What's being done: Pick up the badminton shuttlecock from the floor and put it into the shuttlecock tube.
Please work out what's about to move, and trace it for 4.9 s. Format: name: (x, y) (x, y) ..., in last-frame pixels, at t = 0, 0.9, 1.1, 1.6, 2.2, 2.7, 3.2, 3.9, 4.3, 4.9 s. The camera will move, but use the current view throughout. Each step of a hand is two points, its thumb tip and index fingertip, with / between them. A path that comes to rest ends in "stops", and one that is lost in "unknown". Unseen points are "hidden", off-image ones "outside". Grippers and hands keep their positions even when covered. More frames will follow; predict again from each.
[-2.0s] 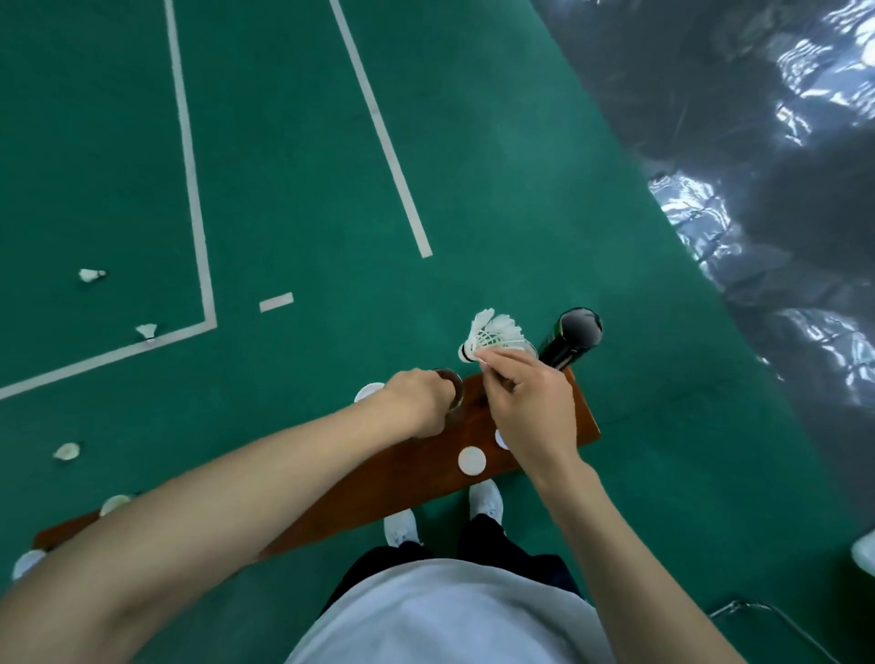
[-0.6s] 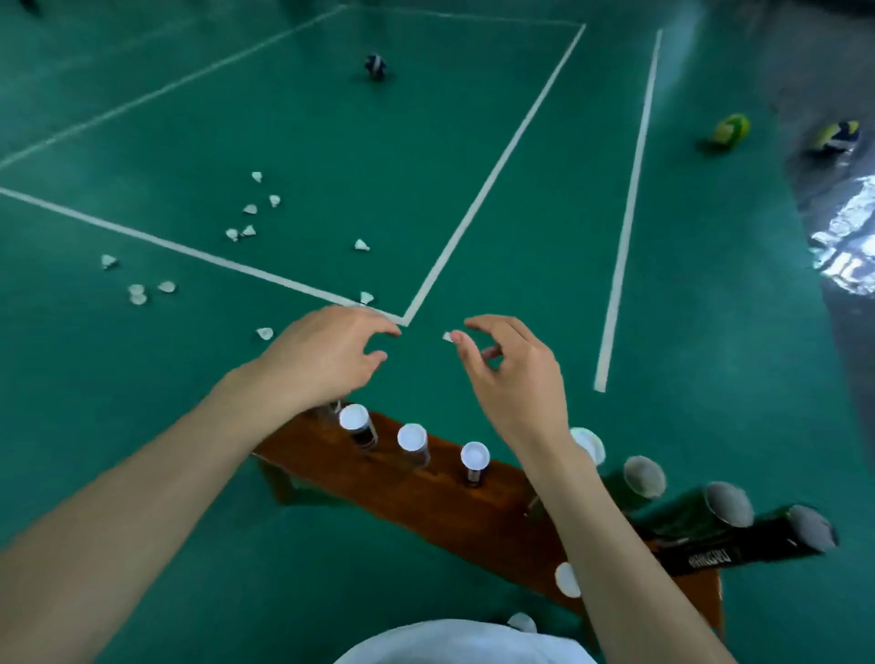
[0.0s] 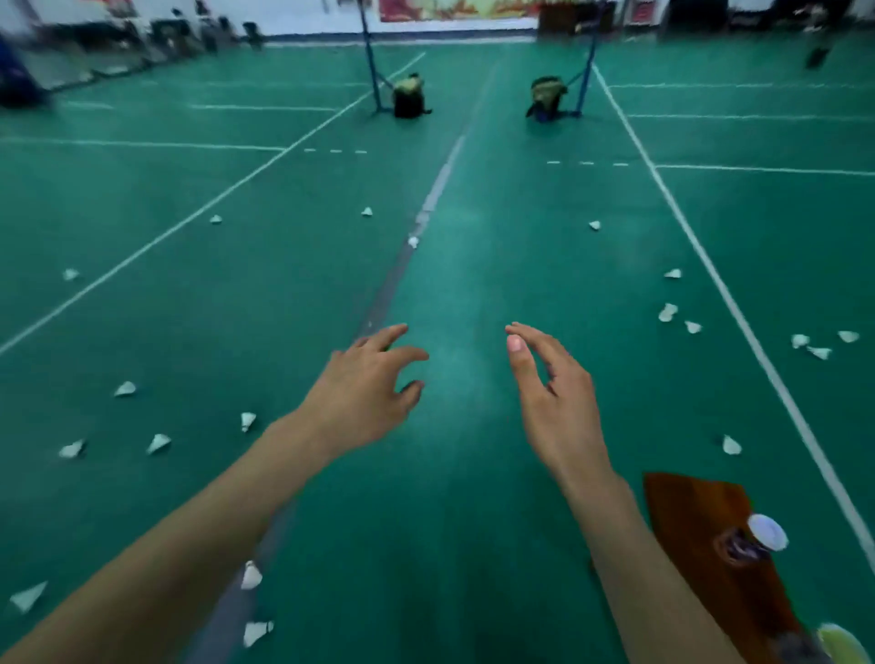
white feather shuttlecock: (252, 575) (252, 575) (252, 575) (252, 575) (252, 568) (239, 553) (243, 459) (255, 449) (242, 459) (36, 437)
white feather shuttlecock: (247, 422) (247, 422) (247, 422) (247, 422) (247, 422) (247, 422) (247, 422) (244, 424) (199, 456) (4, 379)
left hand: (421, 386)/(427, 355) (169, 356)/(161, 352) (136, 367)/(128, 364) (87, 381)/(80, 382) (248, 542)/(240, 546) (232, 537)/(231, 535) (238, 453)/(232, 452) (252, 444)/(251, 441) (233, 458)/(231, 456) (36, 403)/(39, 401)
right hand: (514, 340)/(500, 331) (244, 269)/(239, 283) (193, 290)/(188, 295) (80, 327)/(67, 308) (239, 512)/(231, 520) (233, 506)/(226, 514) (238, 438)/(232, 438) (243, 421)/(241, 420) (196, 447)/(193, 449) (24, 362)/(22, 365)

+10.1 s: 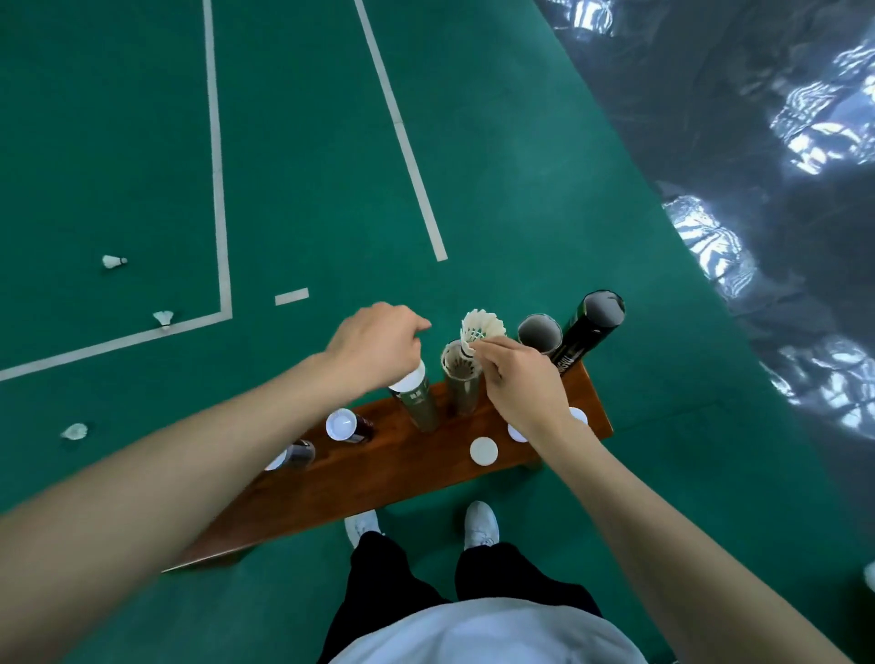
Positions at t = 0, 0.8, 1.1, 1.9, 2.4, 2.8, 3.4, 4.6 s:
white feather shuttlecock: (480, 331) (458, 358) hidden hidden hidden hidden hidden hidden
left hand: (406, 339)/(433, 323) (304, 358)/(338, 337) (111, 413)/(150, 381) unknown
right hand: (489, 356)/(474, 350) (464, 380)/(458, 357) (324, 386)/(329, 340) unknown

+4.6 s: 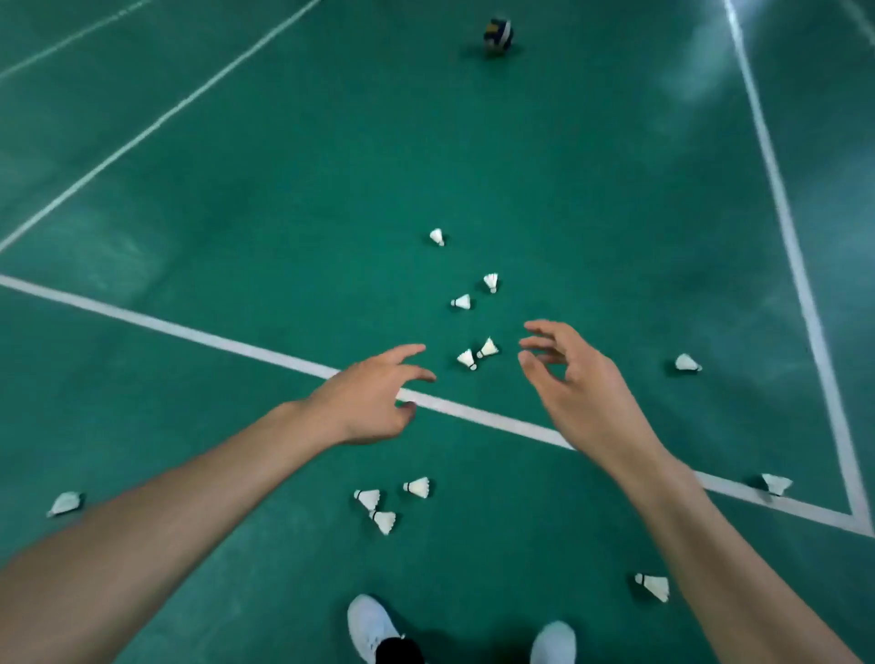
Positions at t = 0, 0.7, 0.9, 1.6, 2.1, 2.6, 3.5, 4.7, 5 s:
white feather shuttlecock: (384, 522) (384, 522) (389, 514) (425, 479) (439, 451) (472, 384) hidden hidden hidden
white feather shuttlecock: (417, 487) (417, 487) (416, 486) (451, 460) (457, 443) (499, 391) hidden hidden hidden
left hand: (412, 407)/(434, 376) (377, 523)/(398, 521) (375, 520)/(382, 520) (420, 485)/(423, 483) (432, 461)/(433, 462) (472, 393)/(465, 395) unknown
right hand: (522, 351)/(521, 325) (435, 484)/(429, 488) (435, 483)/(419, 490) (455, 466)/(457, 463) (460, 446)/(462, 448) (497, 384)/(503, 386) unknown

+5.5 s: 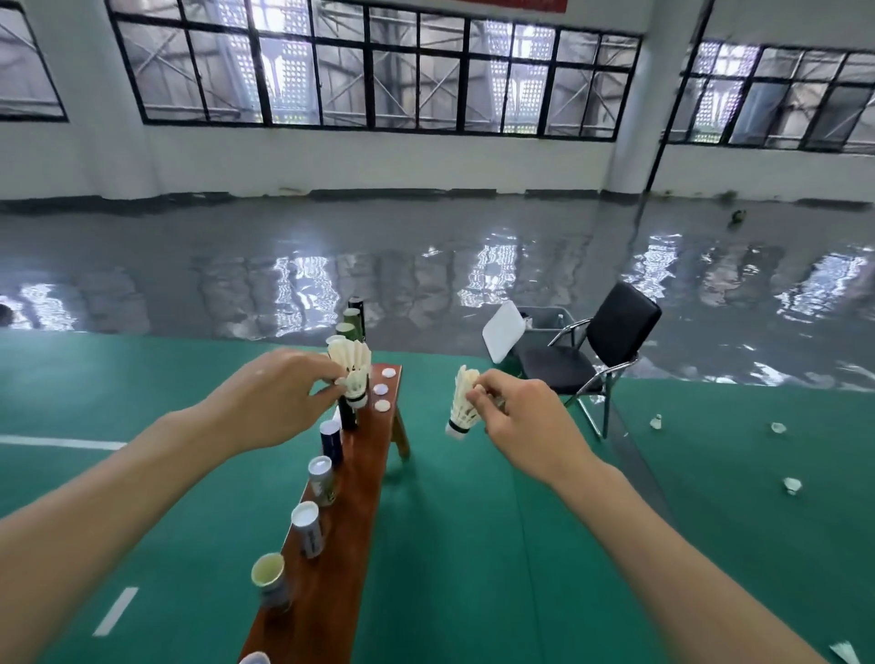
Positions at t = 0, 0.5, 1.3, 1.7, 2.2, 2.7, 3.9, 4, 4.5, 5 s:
white feather shuttlecock: (351, 371) (364, 283) (334, 294) (342, 304) (345, 319) hidden hidden hidden hidden hidden
white feather shuttlecock: (465, 401) (444, 283) (379, 262) (364, 269) (361, 276) (364, 280) hidden hidden hidden hidden
left hand: (342, 386)/(338, 395) (356, 295)/(350, 300) (335, 298)/(337, 302) (343, 306)/(346, 310) (359, 329)/(357, 325) (362, 332)/(360, 331) (350, 310)/(340, 321) (351, 309)/(340, 320) (342, 306)/(333, 310) (323, 315)/(299, 312)
right hand: (470, 390)/(475, 402) (448, 283)/(445, 286) (380, 265)/(377, 263) (367, 272)/(364, 271) (367, 279)/(363, 279) (370, 283)/(366, 284) (353, 339)/(351, 343) (351, 341)/(349, 343) (342, 299)/(339, 307) (318, 268)/(300, 273)

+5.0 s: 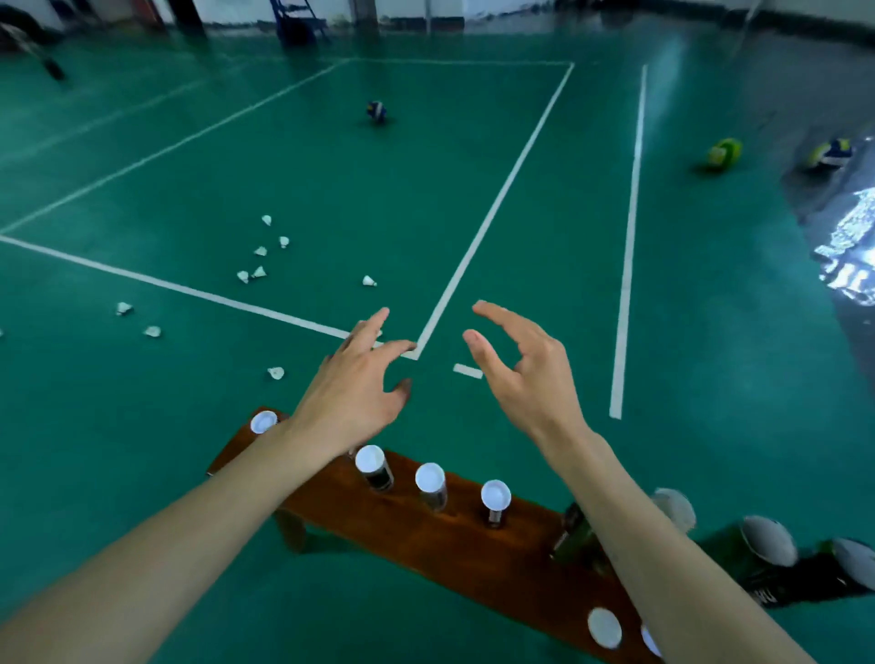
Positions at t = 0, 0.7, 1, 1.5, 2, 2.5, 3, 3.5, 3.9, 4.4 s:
left hand: (410, 382)/(413, 341) outside outside outside outside outside outside outside (52, 176)/(62, 168) (139, 307)/(151, 310)
right hand: (471, 331)/(476, 308) outside outside outside outside outside outside (15, 122)/(13, 116) (69, 166)/(68, 165) (159, 290)/(152, 293)

